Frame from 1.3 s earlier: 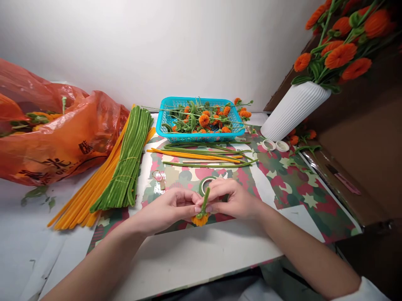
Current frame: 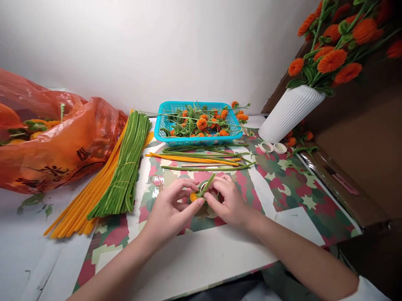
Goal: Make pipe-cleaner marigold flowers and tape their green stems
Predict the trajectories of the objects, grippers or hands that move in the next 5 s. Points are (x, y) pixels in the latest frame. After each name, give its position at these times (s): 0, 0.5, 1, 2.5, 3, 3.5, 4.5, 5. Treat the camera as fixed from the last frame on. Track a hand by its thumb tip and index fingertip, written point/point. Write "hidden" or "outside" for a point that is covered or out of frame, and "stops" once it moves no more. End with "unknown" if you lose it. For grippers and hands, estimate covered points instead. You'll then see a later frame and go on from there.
yellow-orange pipe-cleaner marigold with green stem: (199, 195) (201, 193) (201, 193) (199, 200) (201, 198) (201, 198) (196, 211) (196, 205)
left hand: (202, 195)/(199, 192) (196, 196)/(201, 198) (200, 197)/(201, 199) (200, 196)/(201, 198) (204, 195)/(201, 191) (202, 198)/(200, 200) (203, 204)/(197, 209) (203, 195)/(198, 199)
right hand: (207, 193)/(206, 198) (206, 193)/(204, 196) (205, 192)/(206, 199) (203, 195)/(203, 197) (204, 196)/(206, 200) (205, 197)/(206, 201) (202, 199)/(208, 206) (205, 198)/(208, 204)

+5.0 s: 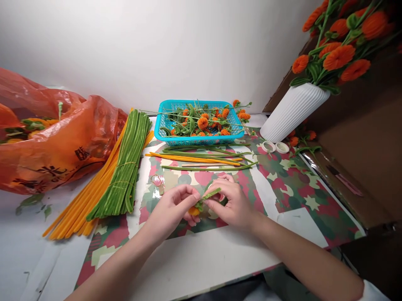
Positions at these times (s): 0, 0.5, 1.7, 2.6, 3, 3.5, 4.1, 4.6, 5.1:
yellow-orange pipe-cleaner marigold with green stem: (197, 207) (197, 199) (197, 201) (198, 205) (197, 218) (196, 204) (195, 217) (198, 211) (196, 202)
left hand: (205, 196)/(199, 200) (201, 201)/(205, 200) (200, 204)/(197, 202) (200, 207)/(198, 209) (201, 209)/(199, 216) (200, 205)/(199, 208) (201, 207)/(197, 214) (201, 204)/(199, 213) (204, 202)/(203, 206)
right hand: (206, 198)/(210, 205) (206, 195)/(209, 203) (203, 199)/(208, 204) (201, 203)/(205, 206) (202, 207)/(203, 210) (202, 200)/(206, 204) (202, 203)/(206, 208) (201, 200)/(211, 207) (204, 196)/(211, 203)

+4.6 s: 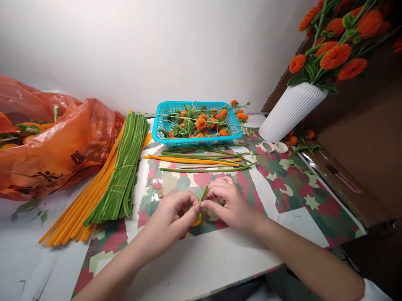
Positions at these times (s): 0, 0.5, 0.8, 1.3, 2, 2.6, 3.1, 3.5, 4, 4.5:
yellow-orange pipe-cleaner marigold with green stem: (197, 214) (195, 205) (199, 207) (197, 232) (196, 206) (195, 208) (202, 217) (199, 215) (197, 210) (199, 230)
left hand: (200, 207)/(198, 215) (203, 205)/(202, 208) (203, 207)/(202, 213) (208, 219)/(203, 229) (201, 203)/(202, 209) (204, 207)/(203, 202) (204, 206)/(205, 217) (206, 208)/(206, 219) (208, 209)/(206, 205) (207, 213)/(209, 228)
right hand: (200, 202)/(210, 209) (203, 198)/(210, 205) (201, 201)/(210, 207) (203, 214)/(207, 216) (203, 200)/(205, 203) (203, 200)/(207, 204) (206, 202)/(210, 208) (203, 200)/(207, 206) (205, 197)/(210, 204) (204, 205)/(211, 210)

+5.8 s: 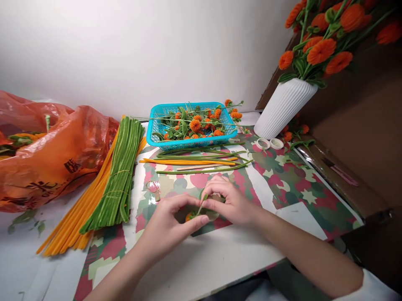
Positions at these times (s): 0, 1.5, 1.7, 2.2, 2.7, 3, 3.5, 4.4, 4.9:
yellow-orange pipe-cleaner marigold with green stem: (193, 215) (194, 214) (192, 214) (184, 214) (183, 216) (181, 237) (181, 237) (180, 244) (173, 249)
green floral tape roll: hidden (209, 204) (209, 204) (209, 204) (209, 204) (209, 204) (209, 204) (201, 202) (200, 202)
left hand: (206, 212)/(206, 211) (201, 206)/(198, 221) (201, 207)/(202, 221) (199, 205)/(199, 214) (202, 208)/(201, 217) (200, 210)/(198, 230) (201, 209)/(200, 226) (203, 213)/(199, 226) (199, 211)/(199, 233)
right hand: (200, 203)/(203, 209) (202, 202)/(197, 199) (202, 205)/(200, 204) (202, 203)/(202, 204) (201, 203)/(204, 206) (202, 205)/(201, 207) (201, 207)/(203, 212) stops

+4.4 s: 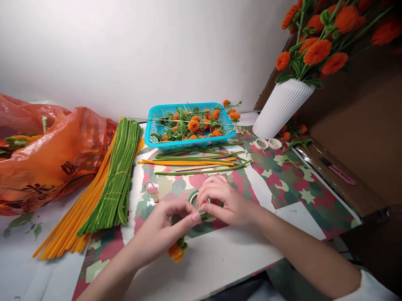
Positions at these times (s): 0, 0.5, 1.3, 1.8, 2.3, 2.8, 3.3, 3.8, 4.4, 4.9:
yellow-orange pipe-cleaner marigold with green stem: (178, 246) (171, 251) (181, 250) (175, 247) (181, 238) (178, 220) (181, 228) (102, 155) hidden hidden
left hand: (201, 214)/(198, 227) (198, 212)/(197, 234) (200, 213)/(199, 220) (190, 211)/(186, 223) (187, 202)/(181, 216) (171, 189)/(168, 202) (184, 193)/(188, 193) (52, 174)/(55, 173) (39, 168)/(38, 152) (162, 177)/(174, 169)
right hand: (201, 208)/(204, 214) (200, 209)/(202, 215) (200, 209)/(205, 218) (198, 211)/(203, 218) (197, 205)/(201, 215) (197, 208)/(201, 217) (196, 206)/(198, 209) (199, 206)/(200, 209) (202, 206)/(194, 209) (215, 174)/(208, 170)

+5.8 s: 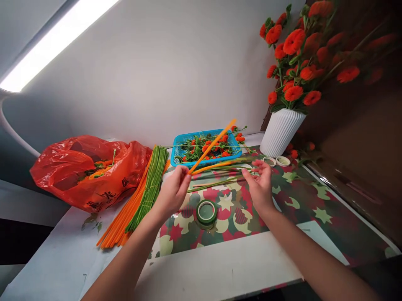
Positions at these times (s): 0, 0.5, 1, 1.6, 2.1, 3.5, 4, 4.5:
orange pipe cleaner: (212, 145) (218, 189) (206, 223) (213, 226) hidden (153, 226) stops
orange pipe cleaner: (214, 145) (221, 188) (209, 224) (234, 227) (325, 157) (232, 208) (231, 208) (236, 211)
left hand: (191, 176)/(191, 180) (210, 204)/(205, 211) (218, 220)/(212, 227) (209, 169)/(212, 174) unknown
right hand: (242, 169)/(249, 164) (233, 176)/(225, 171) (233, 176)/(227, 178) (227, 179)/(219, 183) (303, 175)/(289, 164) (211, 217)/(217, 225) (210, 212)/(218, 223) (209, 217)/(215, 225)

